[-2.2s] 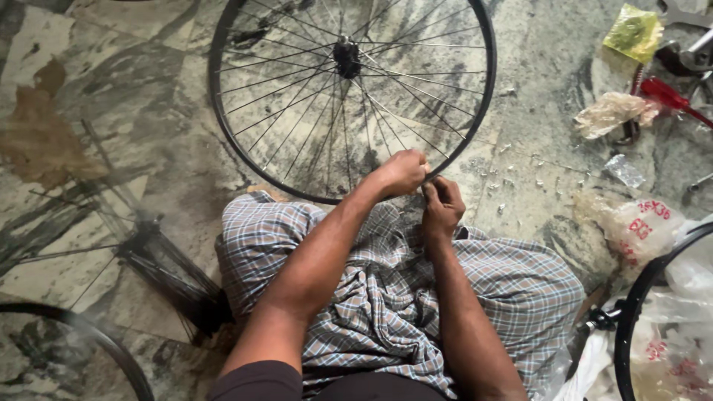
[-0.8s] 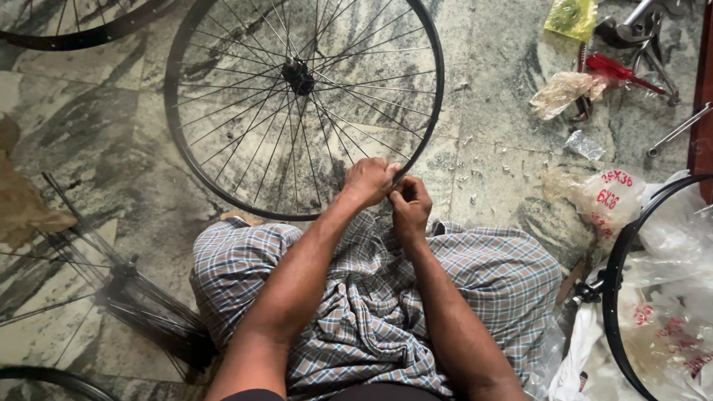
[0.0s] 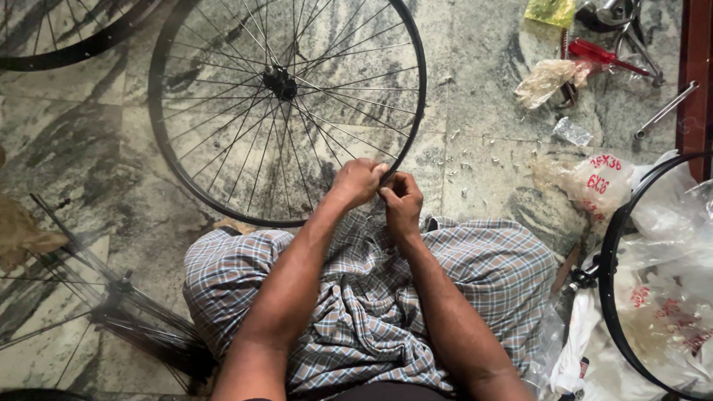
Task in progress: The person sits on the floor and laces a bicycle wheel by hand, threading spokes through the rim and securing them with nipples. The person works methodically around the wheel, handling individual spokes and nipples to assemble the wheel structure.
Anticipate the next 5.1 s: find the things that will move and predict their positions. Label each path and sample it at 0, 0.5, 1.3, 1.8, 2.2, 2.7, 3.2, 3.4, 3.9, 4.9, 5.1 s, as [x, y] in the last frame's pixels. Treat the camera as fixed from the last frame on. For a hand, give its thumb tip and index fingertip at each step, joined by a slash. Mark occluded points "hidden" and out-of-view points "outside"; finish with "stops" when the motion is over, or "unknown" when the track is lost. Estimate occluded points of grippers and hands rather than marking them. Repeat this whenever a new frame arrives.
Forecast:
black spoked bicycle wheel: [284, 85] [285, 86] [292, 87] [290, 61] [289, 55] stops
metal slip-joint pliers: [567, 76] [567, 76] [567, 76] [567, 76] [582, 85] [603, 82] [516, 248] [497, 289] [507, 230] [446, 166] [460, 172]
red-handled screwdriver: [602, 56] [602, 56] [602, 56] [602, 56] [602, 56] [602, 56] [602, 56] [602, 56] [602, 56] [598, 126] [597, 146]
crumpled beige plastic bag: [549, 81] [549, 81] [549, 81] [549, 81] [549, 81] [581, 67] [508, 216] [480, 261] [502, 220] [508, 101] [508, 101]
left hand: [384, 166]/[377, 174] [381, 170]/[373, 178] [366, 180]/[369, 179] [331, 162]/[323, 153] [439, 178]/[437, 175] [439, 180]/[436, 179] [481, 216]/[509, 182] [460, 240]/[469, 241] [472, 232]/[474, 209] [447, 194]/[453, 178] [464, 185]/[470, 174]
right hand: [383, 188]/[389, 181] [384, 188]/[388, 182] [454, 153]/[460, 148] [505, 138]/[511, 134] [581, 100]/[589, 98] [606, 84]/[606, 92] [515, 264]/[502, 245] [508, 295]/[481, 290] [545, 226]/[551, 218] unknown

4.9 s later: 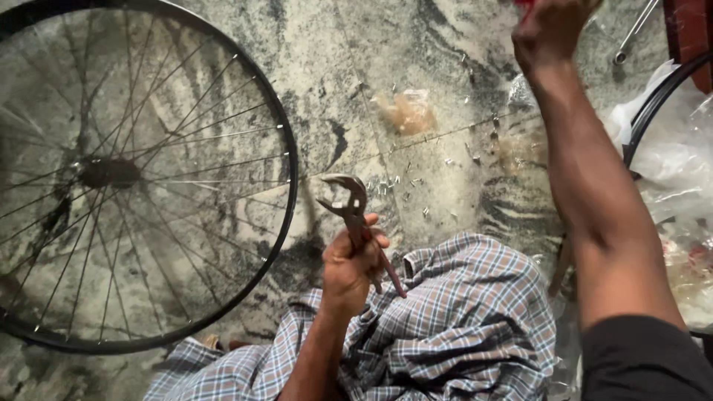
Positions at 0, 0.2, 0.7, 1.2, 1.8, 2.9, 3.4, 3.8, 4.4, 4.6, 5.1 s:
metal slip-joint pliers: [356, 223] [364, 247] outside outside outside outside outside outside [569, 262] [503, 203] [505, 126]
red-handled screwdriver: [528, 115] [528, 149] outside outside outside outside outside outside [553, 286] [507, 251] [461, 201]
left hand: [373, 249]/[376, 226] [381, 245]/[387, 225] [491, 382]/[487, 347] outside outside outside/[435, 388] outside [458, 329]/[466, 303] [556, 188]/[542, 161] [497, 177]/[484, 161] [489, 157]/[485, 157]

